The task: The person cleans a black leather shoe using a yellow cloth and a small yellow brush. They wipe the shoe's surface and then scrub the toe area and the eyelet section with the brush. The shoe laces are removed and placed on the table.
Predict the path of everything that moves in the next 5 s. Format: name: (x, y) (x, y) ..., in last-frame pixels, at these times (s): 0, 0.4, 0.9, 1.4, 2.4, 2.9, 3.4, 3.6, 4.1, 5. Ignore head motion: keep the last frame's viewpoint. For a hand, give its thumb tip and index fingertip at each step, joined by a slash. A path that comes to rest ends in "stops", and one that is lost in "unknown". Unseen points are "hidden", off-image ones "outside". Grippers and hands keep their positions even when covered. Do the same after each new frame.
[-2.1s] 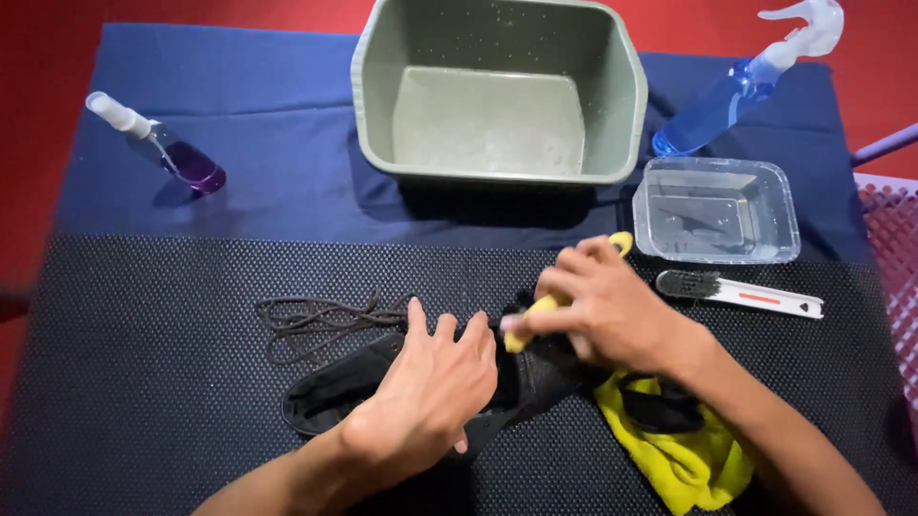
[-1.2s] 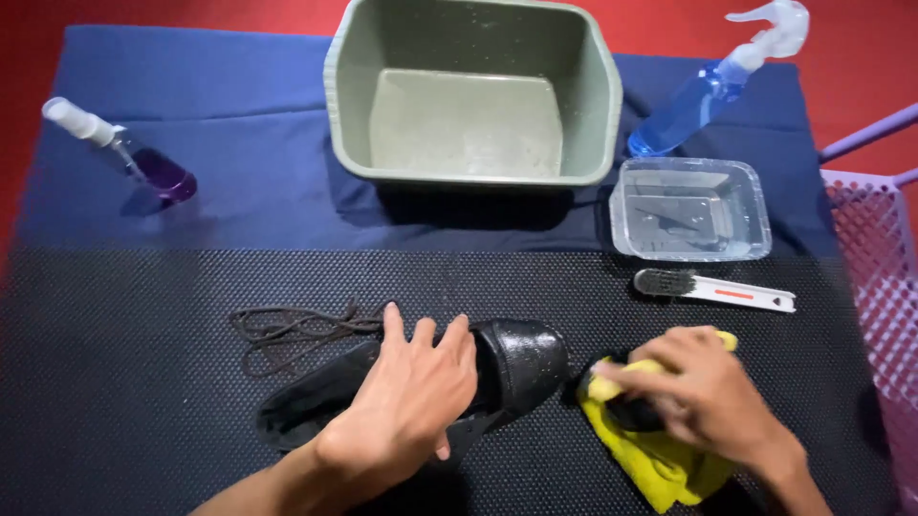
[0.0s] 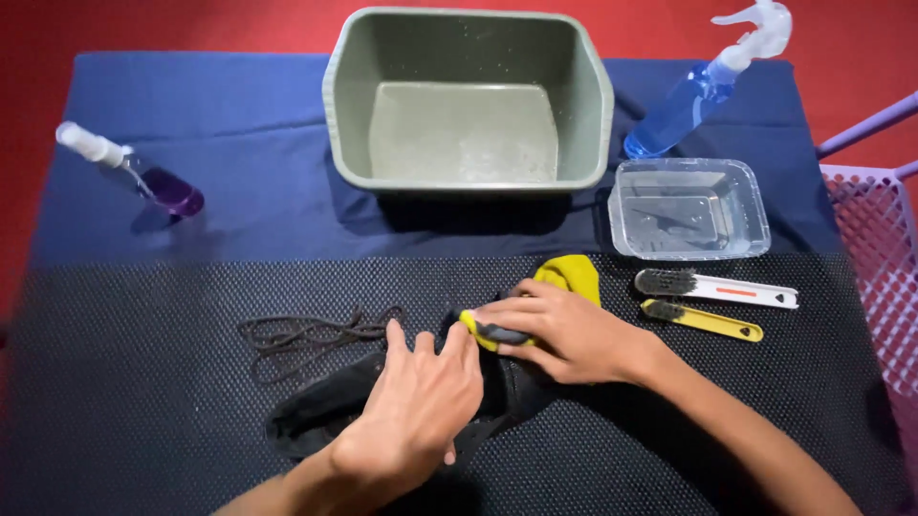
yellow and gray cloth: (542, 302) (563, 353) (586, 408) (555, 324) (581, 442) (568, 320) (578, 396) (585, 412) (581, 341) (582, 336)
left hand: (449, 458)/(464, 332) (446, 447)/(468, 359) (445, 454)/(460, 357) (445, 431)/(461, 353) (447, 453)/(462, 344) (448, 455)/(459, 355) (447, 452)/(459, 357) (448, 453)/(459, 354) (447, 455)/(463, 347) (452, 456)/(462, 344)
right hand: (503, 352)/(472, 321) (554, 418)/(519, 371) (617, 444)/(567, 407) (526, 354)/(497, 320) (541, 502)/(519, 453) (530, 356)/(494, 317) (548, 426)/(522, 400) (558, 454)/(530, 429) (520, 354)/(496, 313) (508, 340)/(495, 315)

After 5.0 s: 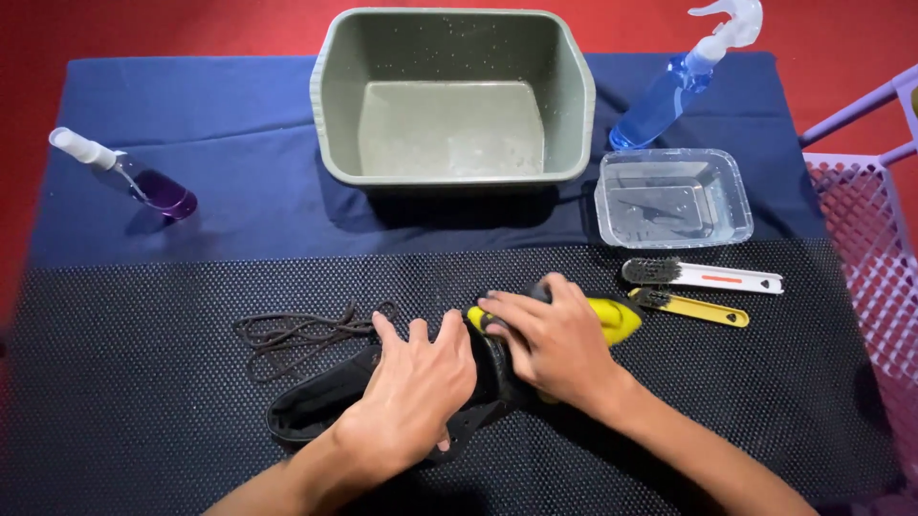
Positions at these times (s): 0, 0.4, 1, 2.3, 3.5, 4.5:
small yellow brush: (690, 307) (690, 307) (690, 307) (690, 307) (520, 353) (497, 343)
yellow and gray cloth: (562, 320) (562, 369) (550, 327) (619, 459) (606, 454) (606, 454)
left hand: (444, 444)/(452, 334) (440, 443)/(450, 340) (441, 437)/(454, 327) (442, 441)/(446, 345) (400, 383)/(394, 388) (405, 351)/(404, 361)
right hand: (494, 328)/(481, 304) (522, 412)/(504, 376) (484, 318)/(472, 309) (642, 433)/(628, 385) (497, 366)/(493, 358) (481, 360)/(463, 350)

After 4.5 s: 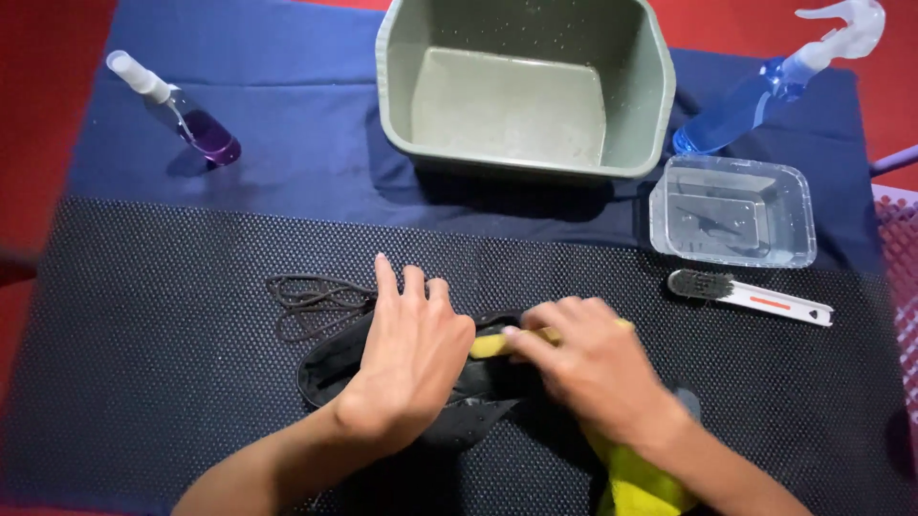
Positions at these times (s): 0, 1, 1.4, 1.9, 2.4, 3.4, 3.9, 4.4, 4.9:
small yellow brush: (549, 337) (530, 358) (552, 381) (559, 357) (534, 345) (548, 355) (527, 356) (550, 340) (554, 329)
left hand: (449, 332)/(445, 341) (446, 336)/(441, 350) (489, 425)/(475, 337) (476, 455)/(482, 313) (477, 455)/(480, 311) (476, 439)/(481, 313) (447, 439)/(464, 322) (429, 437)/(438, 322) (434, 433)/(447, 321)
right hand: (529, 351)/(512, 340) (525, 375)/(508, 360) (553, 387)/(542, 384) (552, 368)/(536, 353) (533, 357)/(544, 360) (534, 371)/(512, 353) (510, 362)/(503, 349) (534, 351)/(516, 331) (559, 345)/(518, 321)

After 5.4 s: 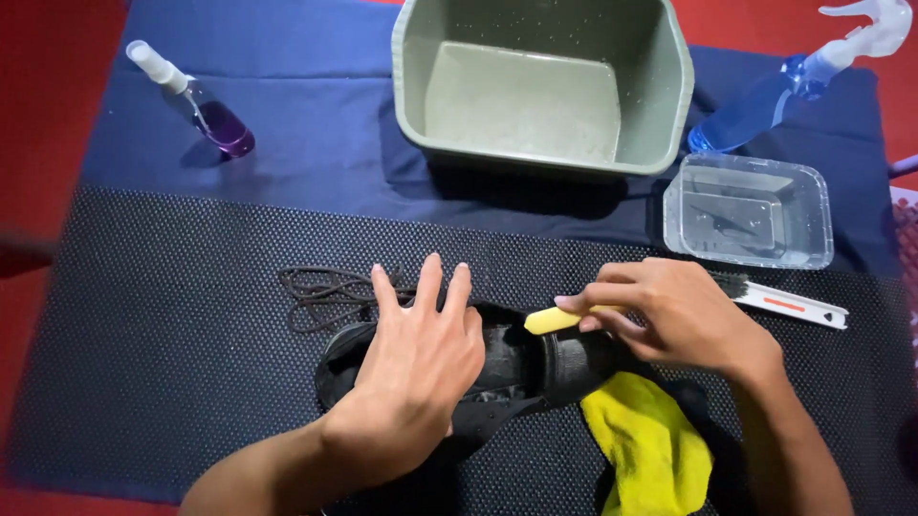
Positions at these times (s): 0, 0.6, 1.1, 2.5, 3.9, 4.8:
small yellow brush: (585, 311) (599, 321) (604, 373) (615, 389) (644, 373) (624, 367)
left hand: (444, 424)/(463, 314) (449, 399)/(459, 352) (499, 367)/(502, 345) (503, 374)/(493, 369) (511, 393)/(524, 340) (504, 433)/(529, 335)
right hand: (591, 327)/(565, 320) (590, 325)/(565, 311) (609, 375)/(581, 367) (621, 399)/(589, 392) (650, 378)/(630, 369) (626, 366)/(612, 364)

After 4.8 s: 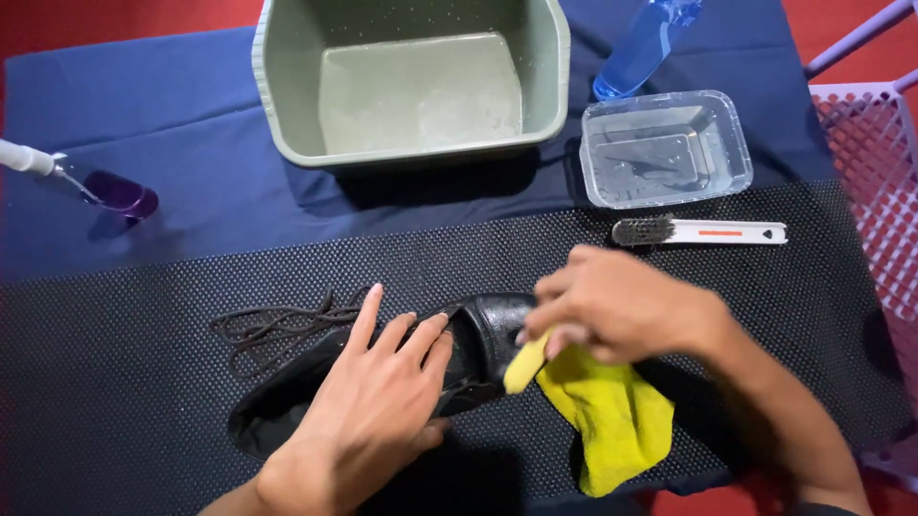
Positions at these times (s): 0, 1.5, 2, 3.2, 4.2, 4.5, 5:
small yellow brush: (545, 341) (514, 291) (512, 280) (554, 268) (569, 277) (571, 316) (575, 342)
left hand: (444, 433)/(445, 332) (442, 435)/(432, 352) stops
right hand: (545, 340)/(535, 341) (506, 298)/(494, 294) (499, 287)/(491, 282) (545, 282)/(533, 287) (564, 286)/(546, 291) (570, 310)/(550, 312) (572, 335)/(581, 343)

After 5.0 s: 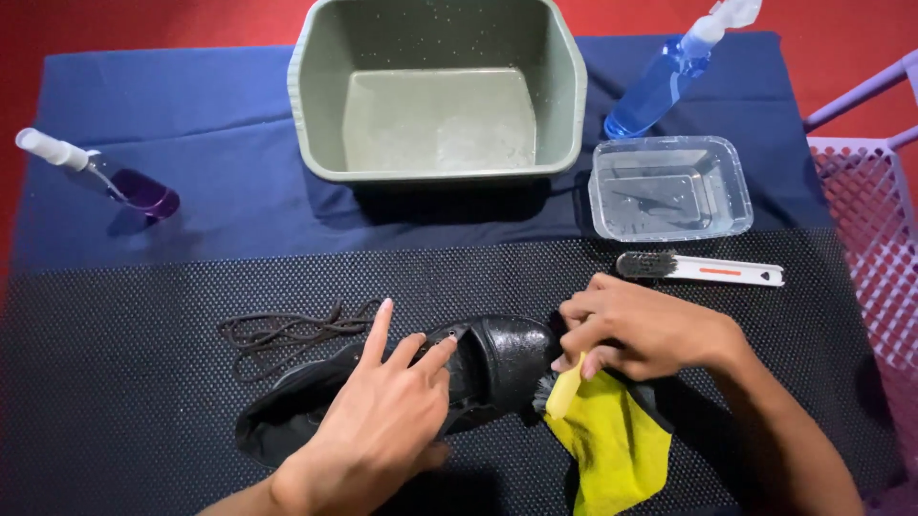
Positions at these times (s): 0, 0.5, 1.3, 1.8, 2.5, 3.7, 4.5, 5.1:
small yellow brush: (579, 368) (572, 389) (548, 387) (546, 356) (527, 343) (519, 335) (528, 330) (544, 306)
right hand: (577, 361)/(584, 370) (582, 364)/(564, 384) (562, 383)/(524, 381) (569, 352)/(522, 350) (571, 328)/(507, 327) (552, 317)/(496, 323) (542, 329)/(499, 332) (548, 315)/(520, 313)

